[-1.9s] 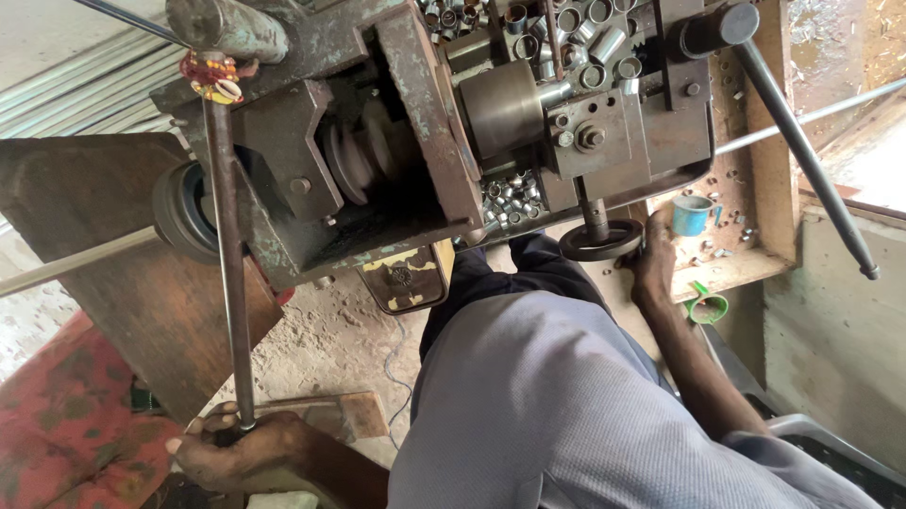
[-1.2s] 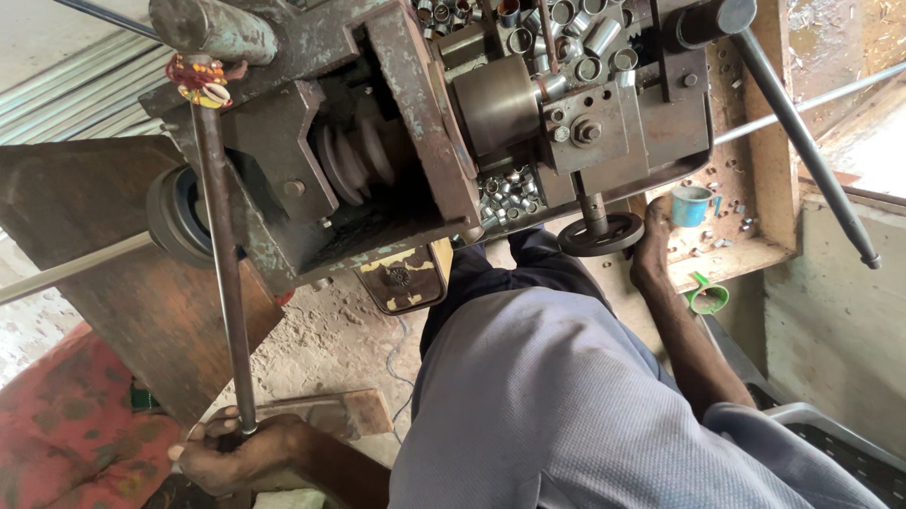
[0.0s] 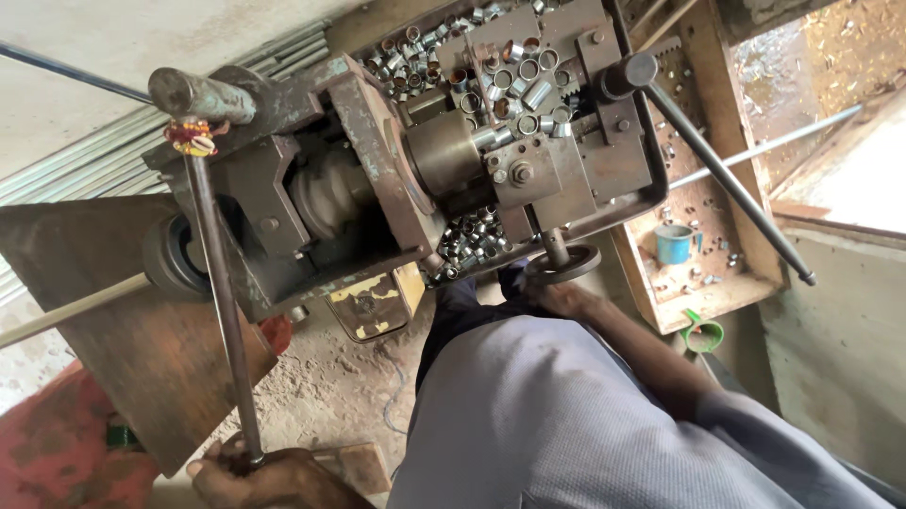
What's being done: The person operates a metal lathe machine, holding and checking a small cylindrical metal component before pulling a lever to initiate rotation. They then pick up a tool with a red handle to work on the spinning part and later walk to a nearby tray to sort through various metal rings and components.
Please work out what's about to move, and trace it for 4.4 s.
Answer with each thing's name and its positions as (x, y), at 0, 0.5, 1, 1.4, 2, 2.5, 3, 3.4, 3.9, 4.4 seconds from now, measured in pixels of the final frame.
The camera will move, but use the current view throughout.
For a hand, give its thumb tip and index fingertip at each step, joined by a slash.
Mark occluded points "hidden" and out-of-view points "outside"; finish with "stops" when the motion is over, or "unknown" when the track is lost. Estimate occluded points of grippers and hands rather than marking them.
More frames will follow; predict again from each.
long steel lever with ball end: (224, 304) (245, 305) (252, 311) (248, 314) (254, 307) (255, 314) (252, 314) (252, 320) (247, 316) (240, 314)
small shiny metal ring: hidden hidden (560, 73) (602, 161) (576, 210) (574, 216) (571, 206) (570, 209) (540, 259) (488, 311)
left hand: (219, 454)/(204, 470) (259, 421)/(292, 422) (264, 422)/(299, 421) (256, 424)/(291, 425) (259, 421)/(292, 415) (262, 428)/(291, 421) (258, 429)/(287, 421) (259, 432)/(291, 429) (253, 428)/(284, 417) (260, 418)/(283, 411)
right hand: (526, 290)/(529, 285) (574, 157)/(591, 150) (544, 119)/(546, 100) (593, 182)/(611, 147) (571, 233)/(583, 176) (572, 240)/(576, 190) (602, 202)/(570, 212) (604, 204)/(573, 218) (578, 249)/(536, 250) (505, 296)/(500, 303)

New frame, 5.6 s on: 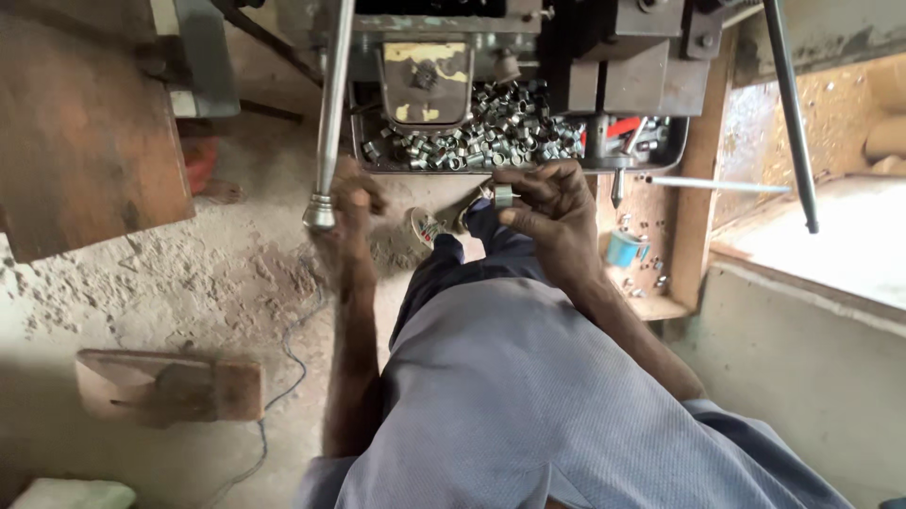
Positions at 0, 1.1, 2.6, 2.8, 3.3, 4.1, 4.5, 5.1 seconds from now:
left hand: (359, 193)/(347, 166) (531, 208)/(515, 183) (516, 207)/(499, 193) (521, 206)/(503, 193) (519, 206)/(501, 194) (522, 204)/(506, 193) (518, 206)/(500, 196) (516, 209)/(498, 197)
right hand: (511, 216)/(536, 179) (704, 86)/(748, 23) outside outside outside outside outside outside

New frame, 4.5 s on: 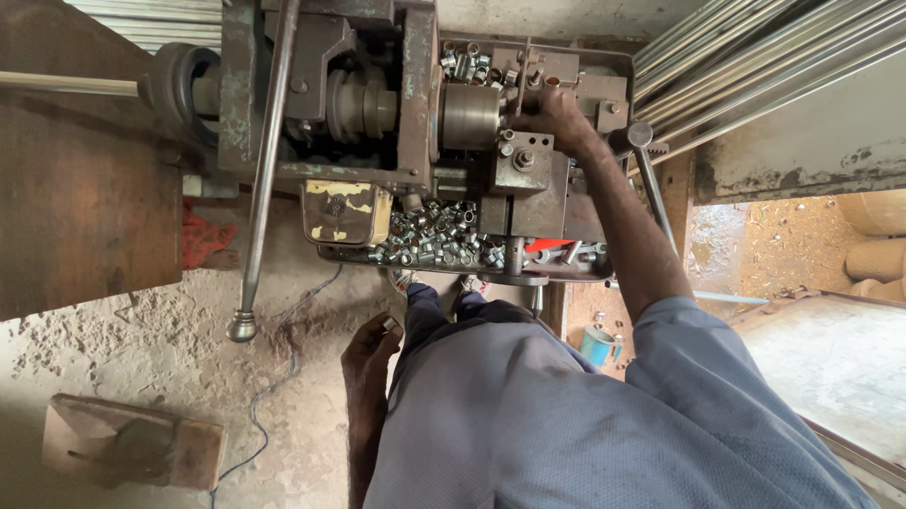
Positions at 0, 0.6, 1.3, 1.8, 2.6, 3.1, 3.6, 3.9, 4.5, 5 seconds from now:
small shiny metal ring: (389, 324) (388, 329) (381, 335) (388, 322) (391, 319) (396, 323) (396, 324) (391, 326) (376, 360) (428, 286)
red-handled tool: (546, 245) (546, 245) (546, 245) (546, 245) (546, 245) (546, 245) (546, 245) (546, 245) (570, 278) (589, 306)
left hand: (397, 331)/(390, 316) (395, 333)/(388, 317) (393, 341)/(380, 326) (398, 327)/(387, 315) (399, 324)/(390, 313) (403, 329)/(393, 316) (401, 330)/(394, 318) (383, 323)/(395, 319) (364, 358)/(378, 353) (424, 298)/(421, 273)
right hand: (515, 120)/(518, 114) (524, 108)/(517, 97) (610, 10)/outside (546, 81)/(546, 79) (569, 100)/(581, 93) (626, 74)/(610, 67) (576, 149)/(584, 138) (611, 240)/(602, 253) (562, 214)/(545, 217) (587, 298)/(596, 297)

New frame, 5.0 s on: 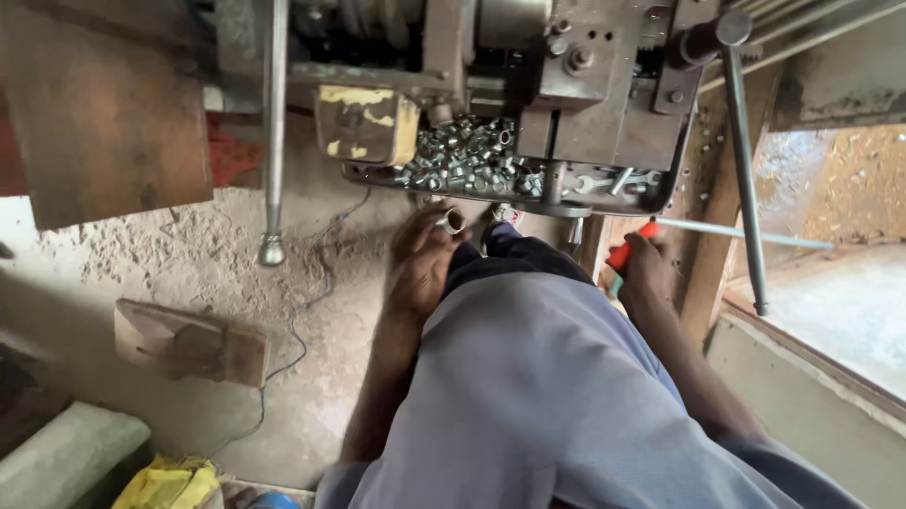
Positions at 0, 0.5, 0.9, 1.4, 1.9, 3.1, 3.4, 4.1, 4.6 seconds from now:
small shiny metal ring: (452, 221) (471, 210) (461, 219) (462, 222) (457, 237) (462, 239) (494, 265) (481, 248) (437, 227)
red-handled tool: (631, 245) (542, 242) (506, 223) (511, 223) (509, 252) (515, 245) (502, 254) (505, 247) (518, 225)
left hand: (447, 233)/(444, 206) (457, 228)/(465, 188) (457, 236)/(455, 202) (475, 246)/(462, 206) (471, 248)/(467, 214) (476, 252)/(470, 209) (508, 276)/(460, 214) (494, 266)/(474, 221) (456, 242)/(437, 208)
right hand: (630, 236)/(641, 235) (556, 251)/(570, 216) (526, 242)/(523, 215) (528, 238)/(526, 215) (510, 268)/(512, 230) (506, 261)/(506, 225) (495, 254)/(492, 225) (496, 254)/(498, 226) (506, 235)/(511, 194)

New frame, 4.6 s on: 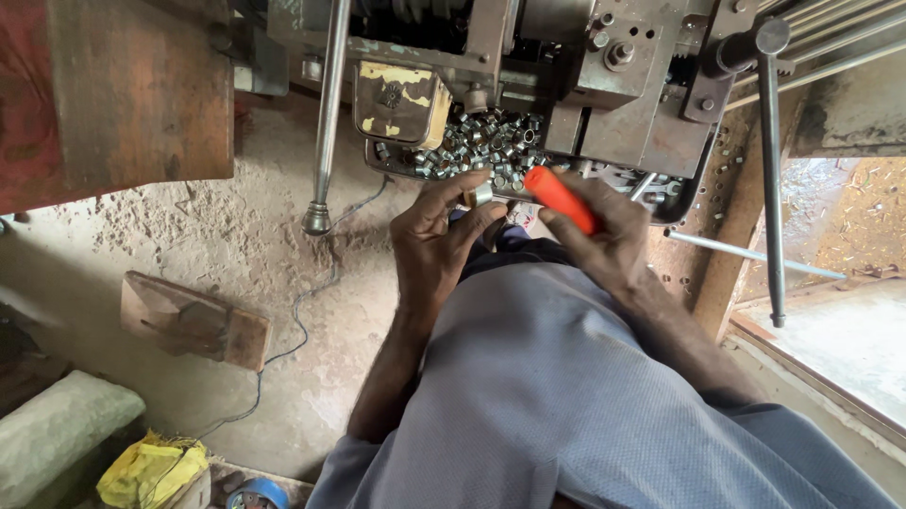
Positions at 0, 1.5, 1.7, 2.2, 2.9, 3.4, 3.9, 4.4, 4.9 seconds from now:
long steel lever with ball end: (330, 106) (330, 106) (330, 106) (330, 106) (330, 106) (330, 106) (330, 106) (347, 11) (320, 13)
dark feed lever with round hub: (773, 181) (773, 181) (773, 181) (773, 181) (773, 181) (773, 181) (773, 181) (751, 178) (747, 172)
small shiny metal ring: (480, 194) (504, 221) (506, 219) (522, 226) hidden hidden hidden hidden hidden
red-handled tool: (562, 201) (565, 233) (573, 233) (610, 241) (684, 219) (640, 150) stops
left hand: (497, 211)/(482, 174) (510, 229)/(518, 204) (514, 229)/(518, 204) (529, 239)/(535, 216) (505, 208)/(501, 195) (468, 217)/(448, 204) (338, 215)/(345, 215) (377, 166)/(303, 85) (337, 141)/(281, 85)
right hand: (542, 215)/(553, 174) (543, 246)/(544, 213) (541, 245)/(544, 212) (579, 260)/(571, 242) (640, 217)/(638, 220) (564, 270)/(563, 265) (610, 246)/(607, 260) (785, 158)/(743, 192) (788, 139)/(743, 184)

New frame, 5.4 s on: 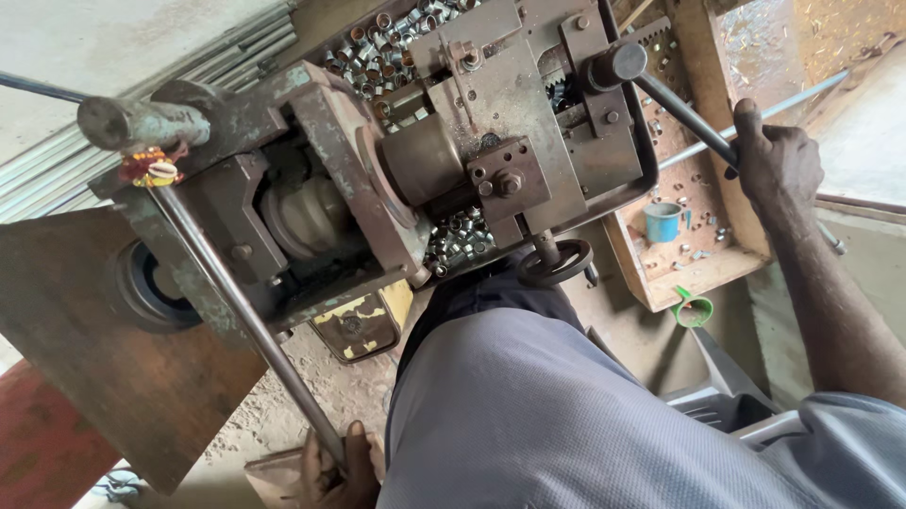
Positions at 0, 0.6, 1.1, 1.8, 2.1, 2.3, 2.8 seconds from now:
long steel lever with ball end: (248, 318) (253, 316) (266, 297) (223, 301) (191, 301) (179, 310) hidden
dark feed lever with round hub: (728, 153) (734, 157) (734, 147) (722, 143) (708, 159) (694, 166) (589, 134)
left hand: (361, 431)/(339, 417) (375, 428)/(341, 412) (377, 419)/(346, 401) (367, 411)/(301, 385) (315, 391)/(278, 380) (358, 383)/(322, 371) (560, 365)/(547, 344)
right hand: (742, 102)/(735, 151) (749, 105)/(740, 155) (750, 98)/(742, 147) (741, 98)/(746, 132) (731, 113)/(718, 147) (712, 124)/(702, 164) (588, 142)/(598, 127)

